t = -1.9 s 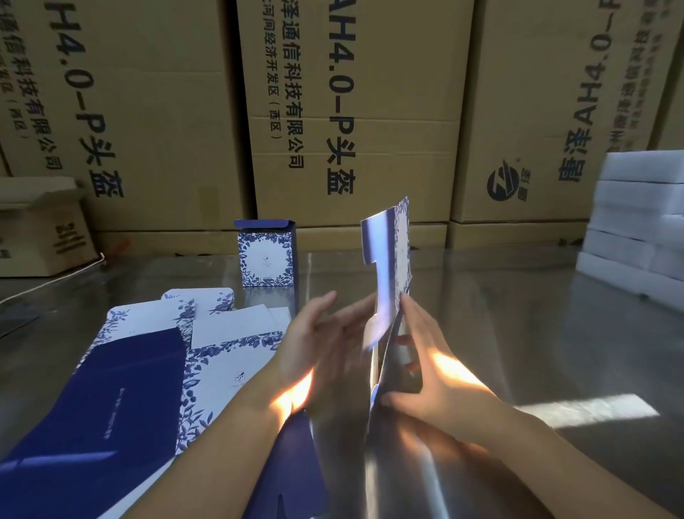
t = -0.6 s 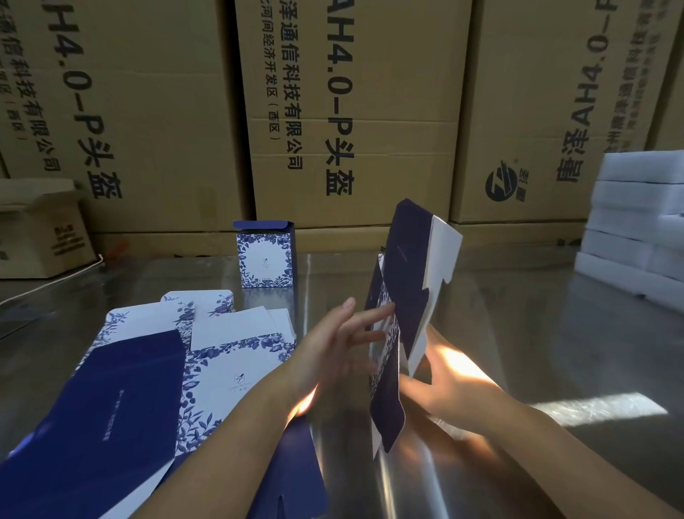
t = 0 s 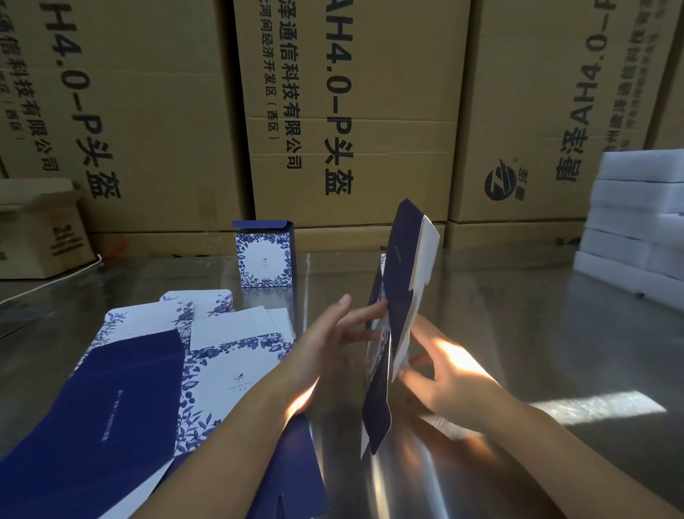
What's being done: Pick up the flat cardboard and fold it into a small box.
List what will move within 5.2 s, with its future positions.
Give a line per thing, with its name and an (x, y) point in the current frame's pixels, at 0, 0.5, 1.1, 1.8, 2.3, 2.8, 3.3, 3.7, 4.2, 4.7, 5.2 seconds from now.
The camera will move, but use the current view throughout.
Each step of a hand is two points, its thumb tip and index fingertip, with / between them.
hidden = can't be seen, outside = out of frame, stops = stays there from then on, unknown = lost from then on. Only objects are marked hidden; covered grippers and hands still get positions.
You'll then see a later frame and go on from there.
blue and white floral cardboard box: (394, 316) (406, 317) (396, 313) (394, 320) (390, 327) (392, 318) (399, 315) (397, 308) (407, 346) (398, 330) (408, 324)
left hand: (352, 299)/(388, 305) (403, 358)/(399, 300) (397, 379)/(397, 300) (371, 367)/(395, 301) (363, 355)/(388, 309) (359, 351)/(390, 299) (375, 353)/(397, 297) (372, 316)/(390, 295) (376, 338)/(386, 330) (335, 300)/(333, 316) (345, 337)/(348, 288)
right hand: (394, 372)/(383, 304) (390, 361)/(380, 309) (399, 344)/(391, 291) (399, 337)/(390, 305) (404, 329)/(392, 306) (414, 322)/(397, 304) (408, 328)/(387, 317) (411, 349)/(381, 316) (466, 277)/(428, 305) (470, 314)/(465, 293) (457, 308)/(446, 281)

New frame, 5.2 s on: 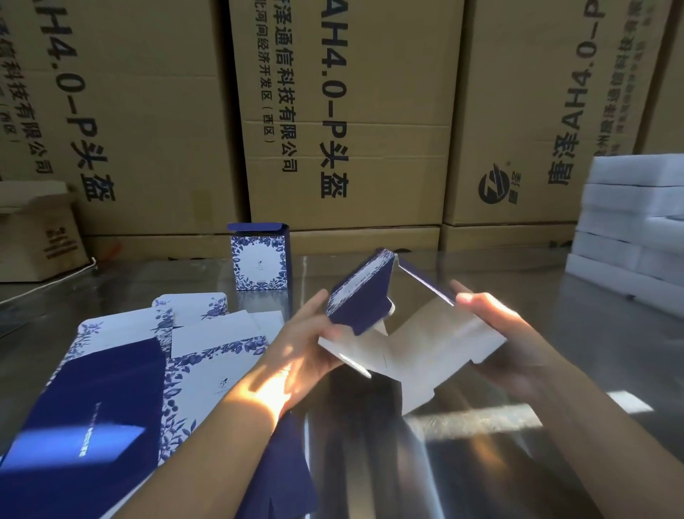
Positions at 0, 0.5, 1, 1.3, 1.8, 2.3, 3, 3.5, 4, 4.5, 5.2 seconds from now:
blue and white floral cardboard box: (401, 326) (389, 288) (383, 303) (390, 315) (384, 315) (384, 315) (390, 309) (393, 311) (384, 309) (398, 311) (401, 329)
left hand: (338, 340)/(342, 291) (378, 335)/(368, 283) (328, 320)/(335, 282) (309, 320)/(322, 294) (295, 326)/(311, 301) (296, 327)/(305, 300) (324, 302)/(327, 288) (329, 294)/(362, 302) (353, 294)/(374, 309) (357, 319)/(374, 302) (404, 361)/(380, 287)
right hand: (448, 310)/(438, 284) (409, 330)/(401, 311) (435, 333)/(424, 290) (451, 328)/(433, 305) (475, 336)/(435, 319) (475, 326)/(435, 322) (454, 316)/(444, 299) (469, 289)/(442, 293) (421, 334)/(411, 281) (457, 299)/(459, 314) (446, 301)/(433, 290)

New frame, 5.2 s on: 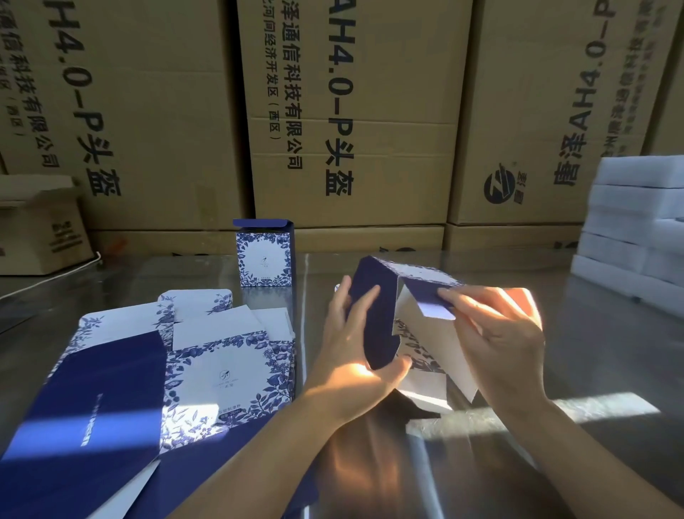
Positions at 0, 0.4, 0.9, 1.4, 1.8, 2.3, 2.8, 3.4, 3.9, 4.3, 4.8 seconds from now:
blue and white floral cardboard box: (408, 326) (410, 324) (404, 320) (400, 326) (380, 350) (399, 362) (400, 360) (388, 351) stops
left hand: (411, 359)/(388, 284) (363, 345)/(374, 276) (376, 301)/(358, 274) (371, 325)/(379, 302) (355, 300)/(355, 282) (398, 342)/(393, 313) (368, 364)/(390, 314) (372, 335)/(379, 311) (388, 328)/(393, 308) (391, 327)/(400, 312) (391, 323)/(403, 312)
right hand: (454, 299)/(441, 288) (427, 319)/(448, 275) (445, 307)/(452, 291) (454, 325)/(423, 313) (439, 346)/(421, 311) (421, 332)/(409, 315) (420, 355)/(403, 307) (404, 343)/(404, 308) (405, 334)/(407, 315) (394, 329)/(398, 318) (396, 327)/(397, 318)

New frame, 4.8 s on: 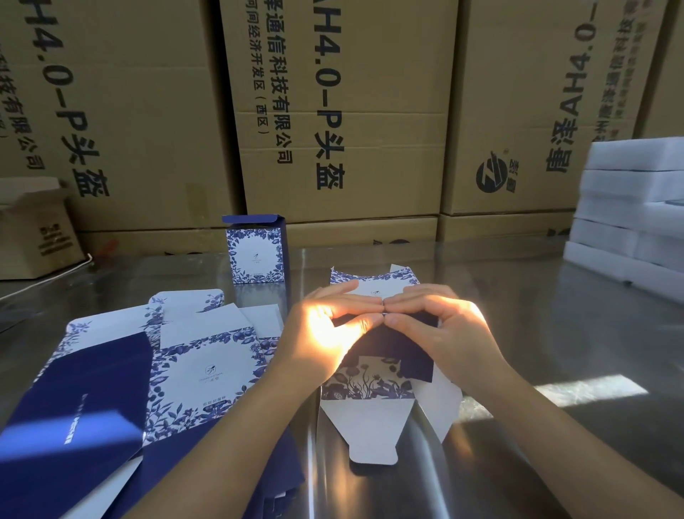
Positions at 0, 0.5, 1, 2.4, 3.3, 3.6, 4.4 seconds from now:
left hand: (379, 315)/(390, 303) (376, 317)/(385, 301) (375, 321)/(383, 306) (344, 311)/(348, 300) (362, 308)/(371, 302) (378, 314)/(380, 309) (356, 306)/(355, 308)
right hand: (384, 318)/(384, 310) (385, 323)/(384, 304) (392, 325)/(395, 314) (408, 311)/(401, 302) (398, 319)/(393, 306) (392, 314)/(390, 307) (416, 286)/(407, 268)

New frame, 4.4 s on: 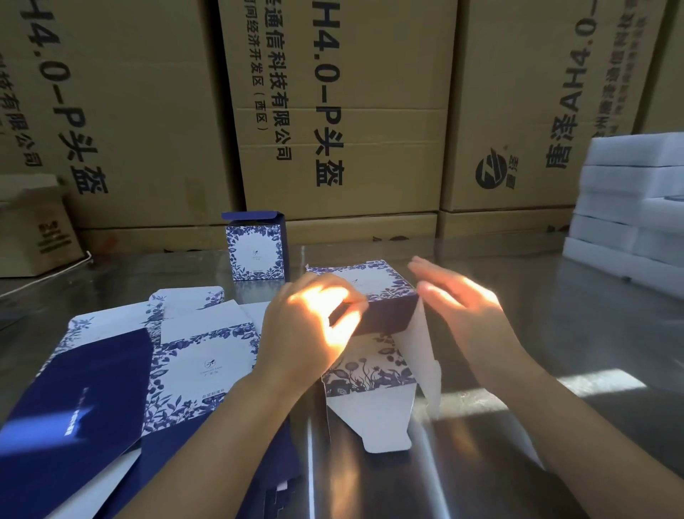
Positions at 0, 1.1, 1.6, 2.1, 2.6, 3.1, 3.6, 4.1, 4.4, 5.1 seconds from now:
blue and white floral cardboard box: (369, 332) (348, 307) (353, 311) (355, 308) (364, 295) (358, 300) (359, 314) stops
left hand: (357, 302)/(356, 303) (305, 270)/(310, 268) (322, 274)/(324, 276) (311, 270)/(312, 268) (326, 312)/(334, 269) (343, 301)/(317, 254) (340, 331)/(341, 260) (349, 346)/(334, 288) (356, 346)/(339, 284) (358, 345)/(344, 281)
right hand: (417, 282)/(407, 264) (403, 344)/(375, 335) (399, 319)/(389, 304) (404, 338)/(386, 293) (423, 326)/(399, 293) (417, 330)/(386, 292) (408, 331)/(381, 306) (380, 306)/(379, 289) (374, 293)/(370, 279) (371, 294)/(371, 293)

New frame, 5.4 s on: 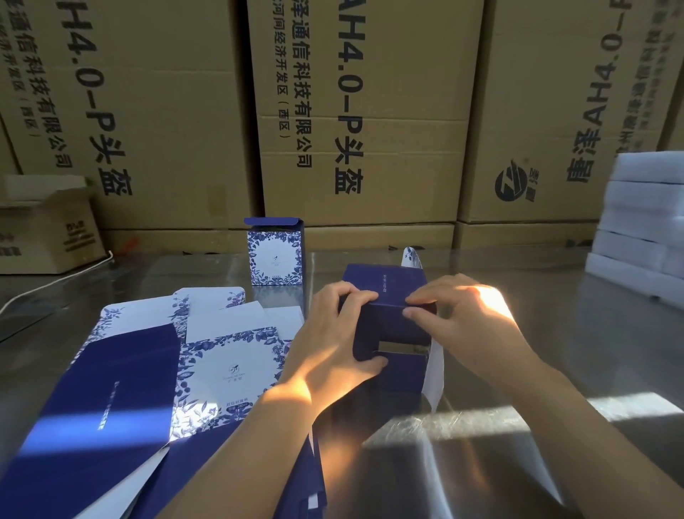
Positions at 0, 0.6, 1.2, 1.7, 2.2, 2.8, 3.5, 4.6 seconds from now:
blue and white floral cardboard box: (387, 329) (388, 328) (393, 329) (394, 329) (394, 330) (404, 329) stops
left hand: (388, 358)/(375, 291) (388, 358)/(375, 290) (397, 362)/(385, 296) (384, 311)/(382, 300) (388, 310)/(387, 308) (374, 313)/(376, 301) (390, 312)/(387, 302) (374, 311)/(378, 299)
right hand: (406, 307)/(404, 298) (414, 309)/(417, 295) (409, 315)/(410, 296) (408, 320)/(410, 303) (404, 317)/(404, 313) (403, 316)/(401, 303) (407, 319)/(405, 310) (421, 311)/(414, 303)

